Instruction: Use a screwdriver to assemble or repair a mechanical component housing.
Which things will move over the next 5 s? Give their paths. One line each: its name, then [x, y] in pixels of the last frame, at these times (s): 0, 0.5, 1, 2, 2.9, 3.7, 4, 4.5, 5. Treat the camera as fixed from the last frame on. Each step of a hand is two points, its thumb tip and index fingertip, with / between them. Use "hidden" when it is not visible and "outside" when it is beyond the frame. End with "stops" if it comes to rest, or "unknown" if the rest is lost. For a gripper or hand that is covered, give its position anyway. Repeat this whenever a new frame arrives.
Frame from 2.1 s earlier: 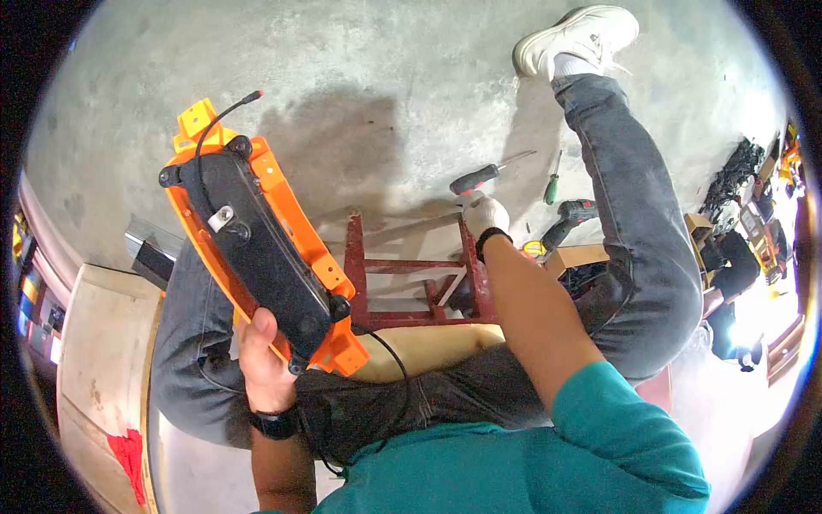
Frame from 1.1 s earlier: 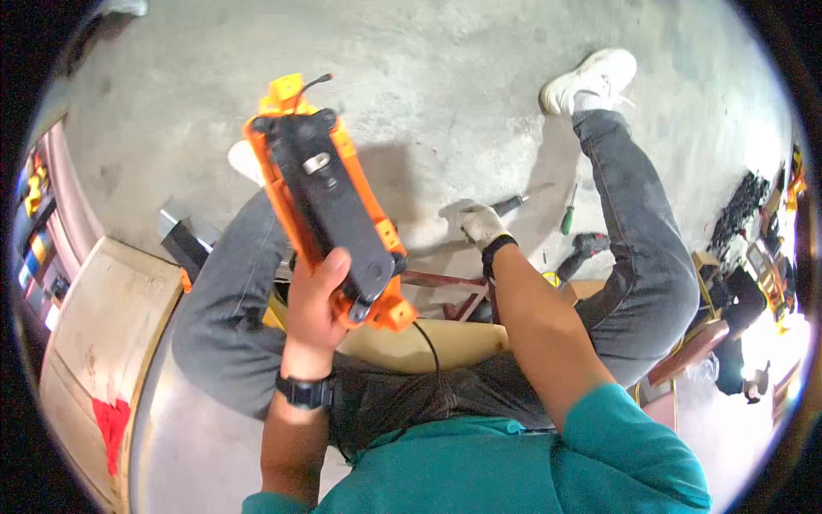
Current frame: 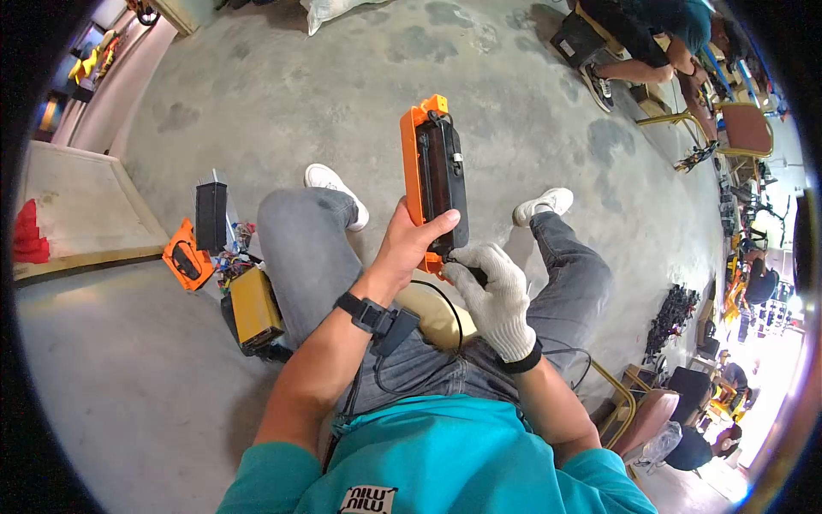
orange and black plastic housing: [434, 180] [444, 184] [461, 183] [461, 187] [459, 186] [442, 183] [444, 184] [438, 186] [446, 191]
left hand: [453, 212]/[440, 198] [456, 219]/[439, 199] [471, 230]/[442, 205] [469, 231]/[439, 207] [465, 228]/[440, 205] [454, 217]/[438, 201] stops

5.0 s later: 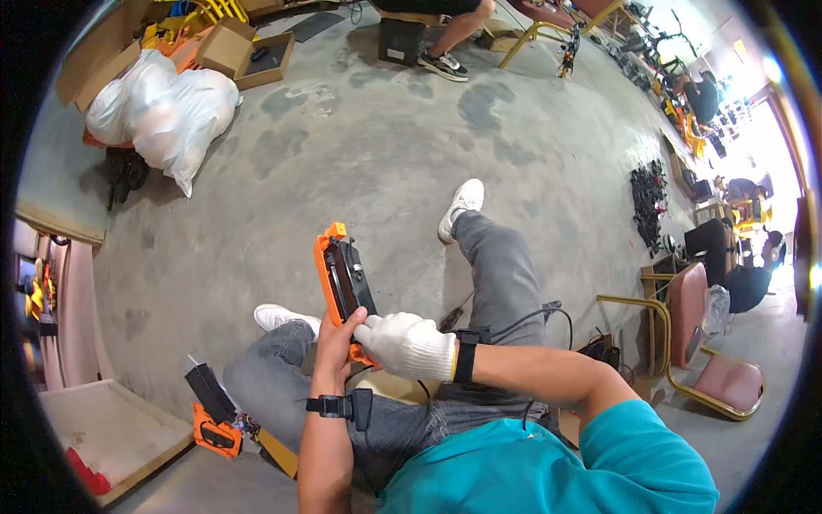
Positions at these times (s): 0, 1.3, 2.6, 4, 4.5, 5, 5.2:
orange and black plastic housing: [344, 283] [354, 325] [317, 291] [332, 288] stops
green-handled screwdriver: hidden hidden [421, 335] [403, 372] [397, 369] [391, 368] [389, 366]
left hand: [362, 307]/[355, 299] [347, 328]/[349, 337] [327, 320]/[326, 303] [345, 321]/[334, 297] [348, 321]/[333, 296] [357, 325]/[340, 299] [357, 323]/[334, 298]
right hand: [371, 344]/[371, 333] [496, 314]/[499, 311] [431, 350]/[425, 323] [415, 380]/[391, 363] [420, 373]/[391, 368] [419, 376]/[389, 368] [420, 376]/[387, 362]

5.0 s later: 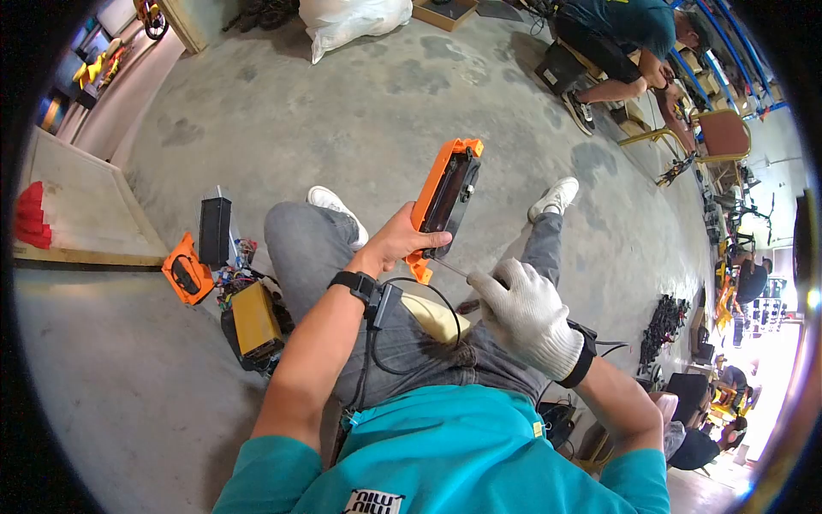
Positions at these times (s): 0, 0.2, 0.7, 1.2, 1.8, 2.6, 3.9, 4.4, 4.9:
orange and black plastic housing: [446, 200] [444, 200] [439, 195] [437, 187] [439, 187] [435, 182] [435, 180] [436, 184] [422, 169]
green-handled screwdriver: [474, 281] [470, 281] [460, 276] [471, 282] [462, 275] [457, 267] [464, 278] [452, 274] [452, 276]
left hand: [447, 239]/[435, 214] [445, 238]/[429, 210] [441, 234]/[422, 205] [439, 231]/[421, 197] [438, 231]/[420, 196] [438, 224]/[420, 196] [437, 227]/[412, 190] [436, 229]/[414, 195] [428, 215]/[403, 183]
right hand: [490, 303]/[474, 280] [487, 306]/[472, 276] [485, 307]/[466, 271] [471, 298]/[472, 288] [478, 303]/[460, 264] [482, 293]/[466, 263] [462, 293]/[459, 285] [469, 304]/[454, 267] [456, 280]/[448, 283]

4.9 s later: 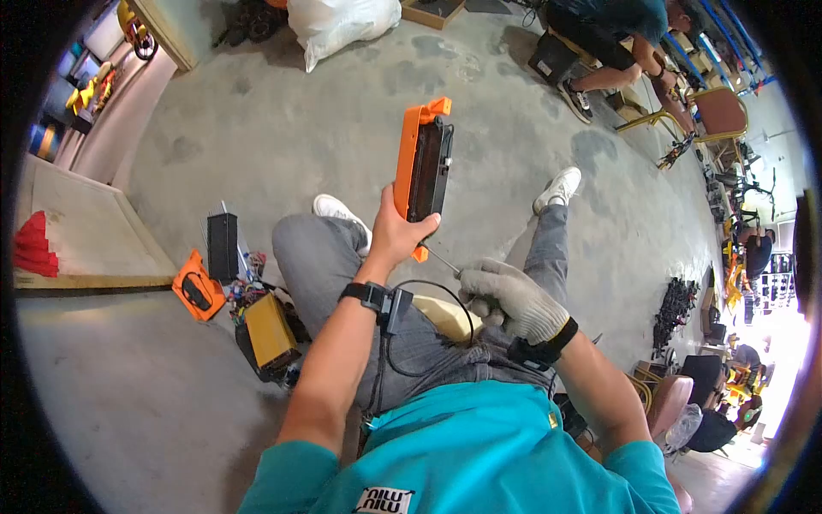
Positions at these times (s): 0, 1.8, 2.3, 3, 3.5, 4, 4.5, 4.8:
orange and black plastic housing: [424, 171] [418, 175] [428, 181] [430, 183] [436, 189] [425, 185] stops
green-handled screwdriver: [461, 275] [463, 269] [473, 258] [463, 275] [465, 266] [461, 262] [505, 266] [491, 268]
left hand: [433, 217]/[406, 186] [427, 217]/[401, 191] [437, 221]/[415, 196] [432, 224]/[409, 192] [440, 227]/[419, 200] [431, 225]/[409, 199] [433, 213]/[426, 202] [430, 212]/[430, 204]
right hand: [466, 280]/[458, 282] [463, 270]/[462, 281] [480, 276]/[480, 258] [462, 274]/[465, 290] [486, 293]/[471, 262] [464, 265]/[464, 278] [505, 259]/[489, 273] [491, 259]/[478, 272]

